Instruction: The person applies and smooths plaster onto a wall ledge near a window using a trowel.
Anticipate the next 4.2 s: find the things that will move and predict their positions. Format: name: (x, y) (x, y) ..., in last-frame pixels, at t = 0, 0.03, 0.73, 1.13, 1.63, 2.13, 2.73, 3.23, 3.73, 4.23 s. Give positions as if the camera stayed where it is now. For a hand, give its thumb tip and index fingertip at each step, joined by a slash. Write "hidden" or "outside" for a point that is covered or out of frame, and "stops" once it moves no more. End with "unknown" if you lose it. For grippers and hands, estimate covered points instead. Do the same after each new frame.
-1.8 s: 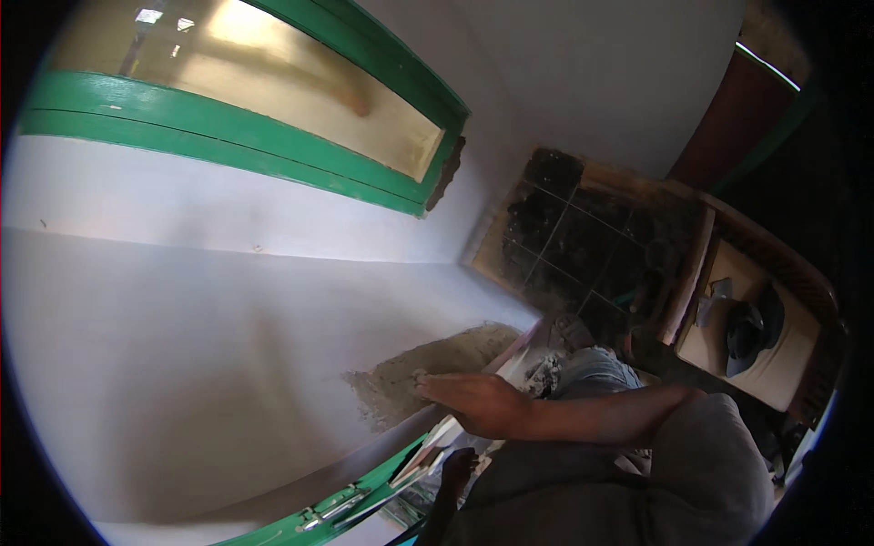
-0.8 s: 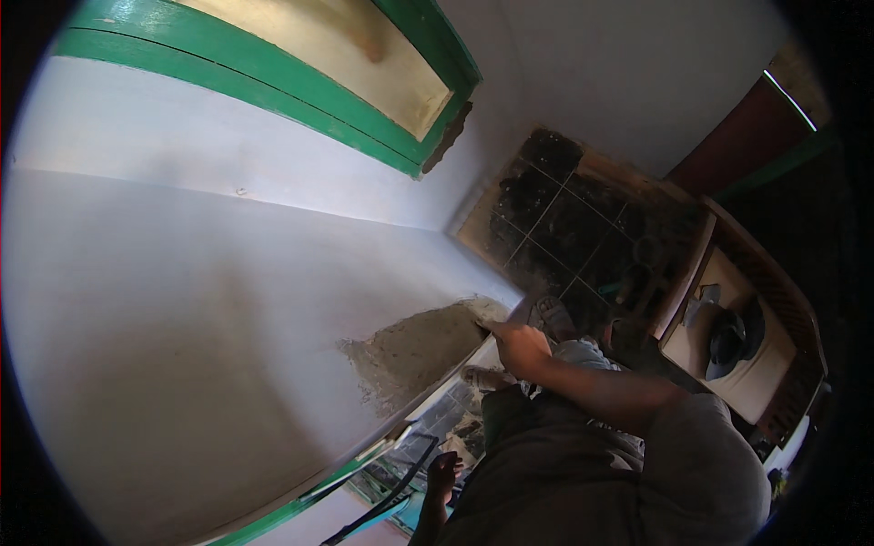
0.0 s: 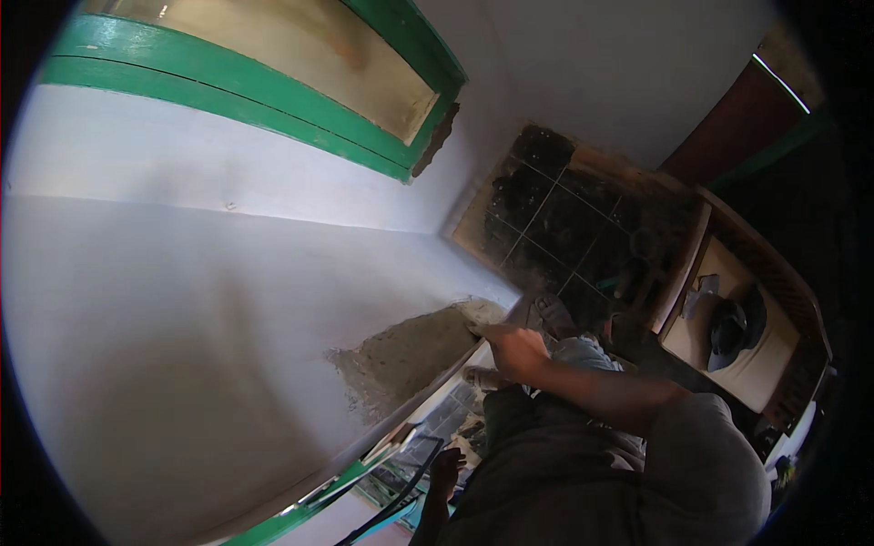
small flat plaster scraper: (478, 330) (476, 331) (463, 338) (435, 348) (440, 345) (414, 356) (432, 356) (447, 355) (425, 354) (404, 364)
left hand: (455, 451)/(459, 449) (455, 450)/(459, 448) (459, 444)/(463, 443) (462, 435)/(465, 433) (467, 428)/(468, 425) (462, 423)/(461, 418) (459, 371)/(462, 368) (473, 426)/(476, 423) (475, 439)/(479, 436) (466, 431)/(469, 428)
right hand: (494, 341)/(487, 332) (490, 346)/(483, 336) (474, 358)/(450, 337) (464, 365)/(437, 344) (452, 373)/(422, 348) (445, 368)/(422, 350) (428, 351)/(416, 332) (459, 369)/(432, 355) (450, 369)/(426, 353) (436, 373)/(411, 352)

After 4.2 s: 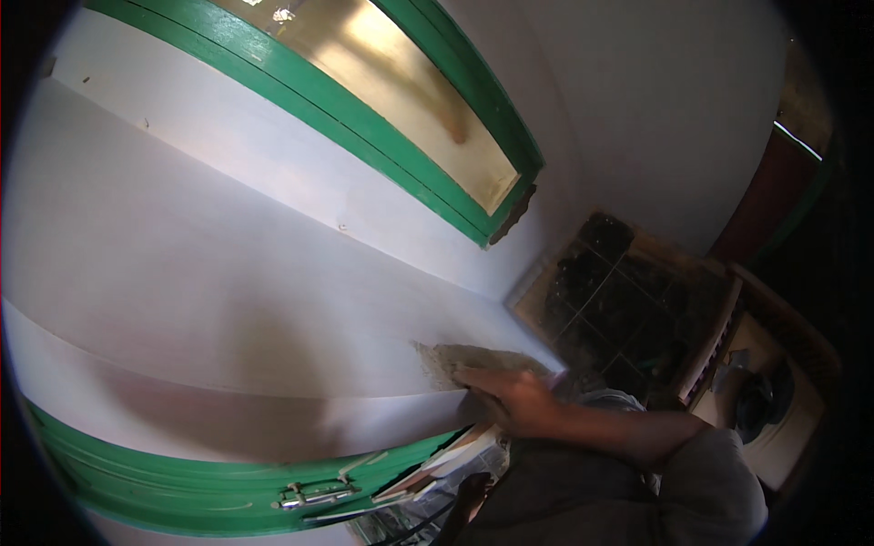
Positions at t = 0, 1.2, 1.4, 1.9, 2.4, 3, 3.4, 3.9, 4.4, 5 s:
small flat plaster scraper: (462, 373) (463, 363) (481, 363) (483, 365) (473, 363) (471, 364) (476, 360) (482, 362) (469, 365) (473, 362)
right hand: (486, 386)/(469, 364) (482, 379)/(463, 356) (485, 376)/(465, 352) (483, 374)/(468, 356) (483, 369)/(460, 351) (487, 366)/(462, 353) (486, 363)/(462, 351) (490, 370)/(466, 354) (488, 381)/(468, 363) (478, 382)/(463, 355)

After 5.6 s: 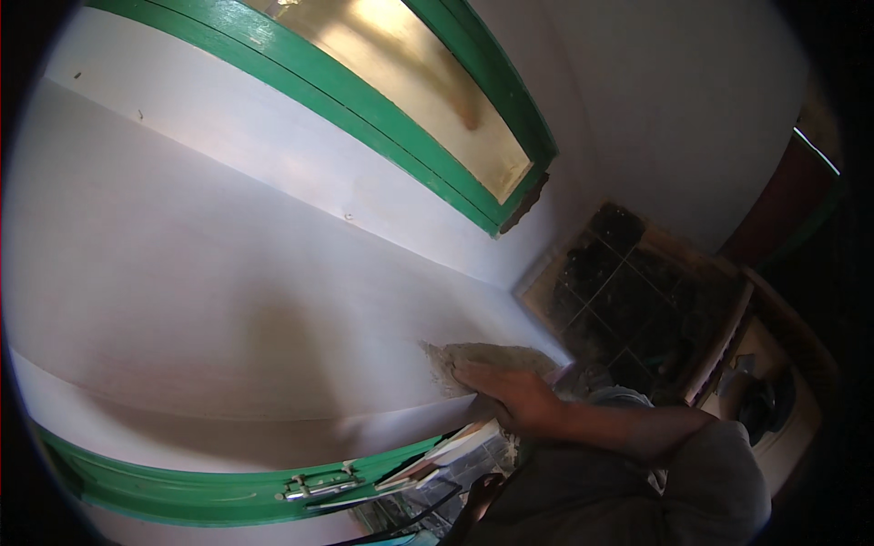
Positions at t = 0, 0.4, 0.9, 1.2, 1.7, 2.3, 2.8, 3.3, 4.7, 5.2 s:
small flat plaster scraper: (455, 371) (451, 370) (451, 364) (450, 367) (455, 362) (483, 339) (491, 349) (484, 363) (493, 342) (498, 343)
left hand: (501, 478)/(503, 477) (499, 471)/(500, 471) (501, 475)/(502, 475) (497, 467)/(498, 468) (496, 468)/(497, 469) (487, 461)/(490, 461) (496, 483)/(498, 485) stops
right hand: (482, 392)/(460, 367) (481, 394)/(456, 368) (474, 380)/(448, 356) (480, 391)/(455, 365) (476, 381)/(453, 358) (495, 355)/(481, 333) (501, 354)/(492, 336) (496, 368)/(479, 347) (503, 345)/(501, 340) (496, 350)/(502, 346)

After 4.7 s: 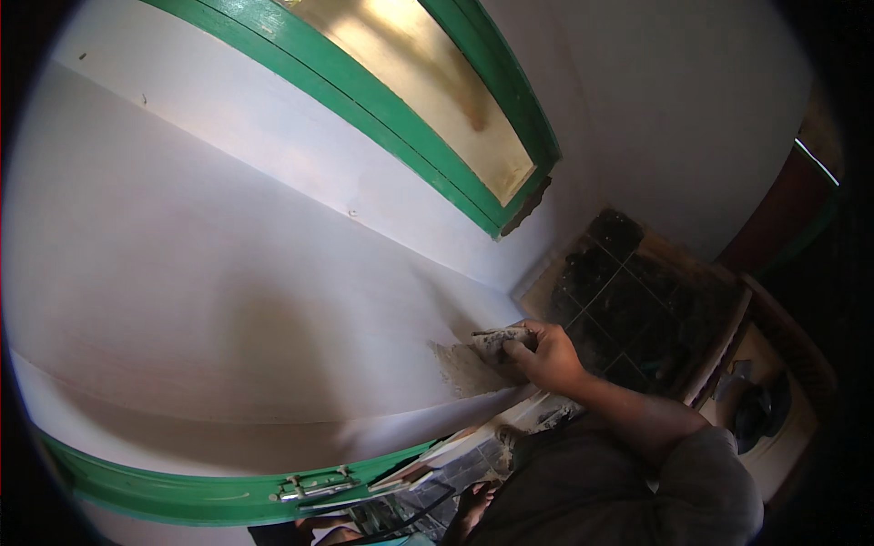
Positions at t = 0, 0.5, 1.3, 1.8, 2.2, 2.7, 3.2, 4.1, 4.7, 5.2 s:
small flat plaster scraper: (498, 343) (504, 344) (487, 355) (477, 355) (474, 352) (486, 366) (487, 373) (489, 379) (468, 357) (499, 345)
right hand: (509, 345)/(506, 341) (502, 351)/(508, 347) (491, 368)/(494, 356) (499, 382)/(483, 361) (498, 380)/(480, 357) (500, 394)/(482, 367) (509, 399)/(488, 376) (505, 402)/(483, 377) (491, 385)/(468, 356) (513, 355)/(507, 332)

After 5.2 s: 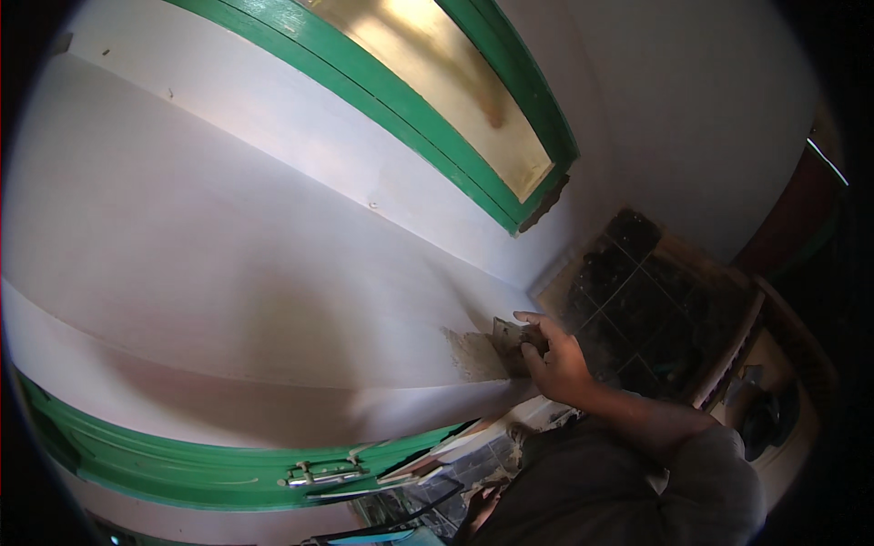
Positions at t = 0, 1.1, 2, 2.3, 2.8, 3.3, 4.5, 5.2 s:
small flat plaster scraper: (511, 336) (491, 357) (503, 363) (498, 348) (511, 353) (505, 358) (507, 349) (489, 350)
left hand: (499, 487)/(500, 489) (496, 479)/(499, 477) (497, 461)/(498, 461) (498, 463)/(498, 459) (487, 457)/(493, 455) (521, 441)/(527, 429) (530, 448)/(529, 443) (542, 443)/(542, 439)
right hand: (524, 346)/(519, 323) (516, 383)/(496, 361) (519, 389)/(502, 365) (514, 370)/(500, 350) (525, 375)/(513, 358) (523, 381)/(508, 359) (517, 345)/(512, 333) (517, 373)/(497, 349)

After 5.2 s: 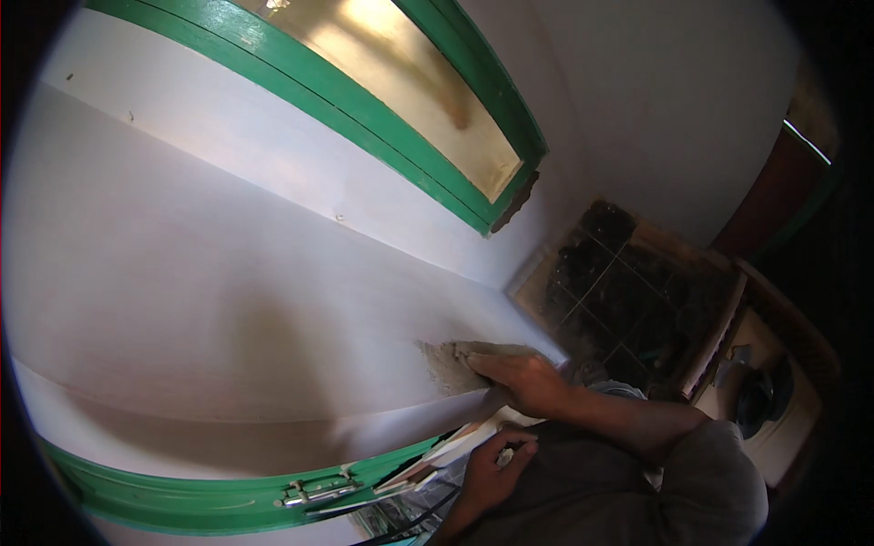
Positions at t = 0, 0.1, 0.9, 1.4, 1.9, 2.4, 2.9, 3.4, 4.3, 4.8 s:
small flat plaster scraper: (468, 358) (491, 355) (493, 356) (471, 362) (491, 356) stops
left hand: (532, 447)/(531, 442) (531, 444)/(530, 436) (515, 465)/(497, 442) (508, 480)/(490, 458) (536, 459)/(523, 434) (543, 452)/(522, 416) (538, 449)/(519, 415) (547, 458)/(530, 422) (547, 449)/(525, 409) (554, 455)/(540, 417)
right hand: (499, 378)/(476, 356) (501, 379)/(480, 358) (506, 358)/(490, 346) (495, 373)/(476, 358) (505, 360)/(491, 352) stops

